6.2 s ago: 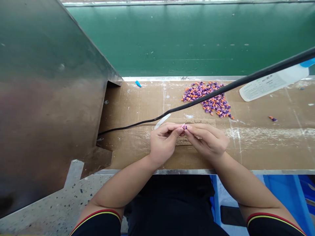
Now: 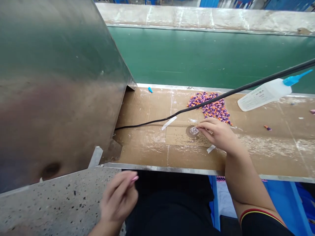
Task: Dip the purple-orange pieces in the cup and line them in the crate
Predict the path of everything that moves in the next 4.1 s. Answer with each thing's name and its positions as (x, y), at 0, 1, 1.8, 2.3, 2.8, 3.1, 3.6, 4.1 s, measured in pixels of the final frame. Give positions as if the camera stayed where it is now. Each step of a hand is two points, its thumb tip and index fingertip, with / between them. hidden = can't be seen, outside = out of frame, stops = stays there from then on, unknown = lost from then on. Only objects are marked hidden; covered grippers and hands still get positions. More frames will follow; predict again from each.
purple-orange piece: (195, 128) (194, 127) (188, 126) (186, 127) (186, 126) (186, 126) (188, 126) (199, 120)
small pink piece: (135, 178) (182, 126) (183, 125) (184, 125) (184, 124) (185, 124) (187, 124) (198, 119)
left hand: (137, 173)/(141, 173) (185, 124)/(185, 122) (184, 123)/(182, 124) (184, 124)/(183, 126) (185, 125)/(185, 126) (185, 127)/(187, 127) (186, 131)/(190, 126) (186, 132)/(184, 117)
right hand: (200, 128)/(195, 129) (199, 128)/(191, 129) (188, 128)/(186, 127) (187, 130)/(185, 128) (187, 129)/(186, 128) (188, 129)/(187, 129) (189, 129)/(187, 128) (202, 121)/(201, 119)

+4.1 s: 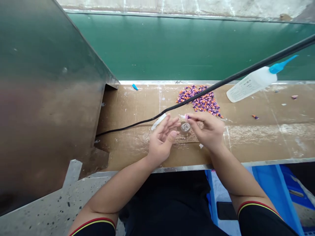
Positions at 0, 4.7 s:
left hand: (175, 132)/(172, 115) (128, 186)/(134, 184)
right hand: (191, 118)/(190, 116) (190, 124)/(188, 125)

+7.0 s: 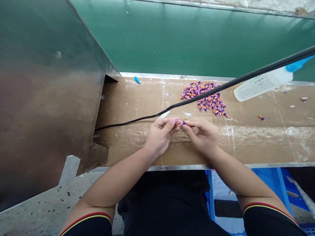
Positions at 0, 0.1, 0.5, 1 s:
left hand: (177, 120)/(176, 122) (178, 120)/(177, 122) (179, 122)/(178, 123) (181, 126)/(184, 124)
right hand: (184, 126)/(183, 124) (183, 126)/(182, 125) (182, 126)/(180, 126) (182, 127)/(181, 131)

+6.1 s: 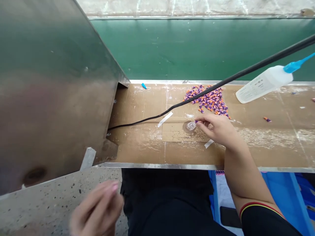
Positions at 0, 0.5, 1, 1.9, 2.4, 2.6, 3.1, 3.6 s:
purple-orange piece: (196, 122) (193, 124) (191, 123) (185, 123) (183, 122) (183, 123) (185, 123) (213, 106)
small pink piece: hidden (186, 122) (181, 122) (179, 120) (181, 121) (181, 122) (185, 121) (211, 105)
right hand: (198, 123)/(193, 123) (194, 125)/(190, 127) (192, 124)/(188, 124) (185, 125)/(183, 123) (184, 125)/(181, 124) (184, 126)/(180, 126) (186, 126)/(183, 125) (213, 110)/(209, 108)

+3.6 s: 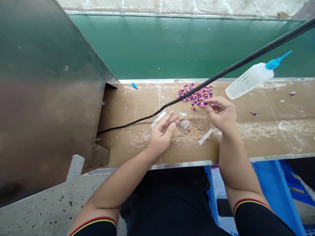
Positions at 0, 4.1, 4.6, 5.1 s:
small pink piece: hidden hidden (131, 179) (180, 115)
right hand: (205, 107)/(201, 105) (189, 120)/(185, 121) (187, 122)/(183, 123) (192, 115)/(190, 117)

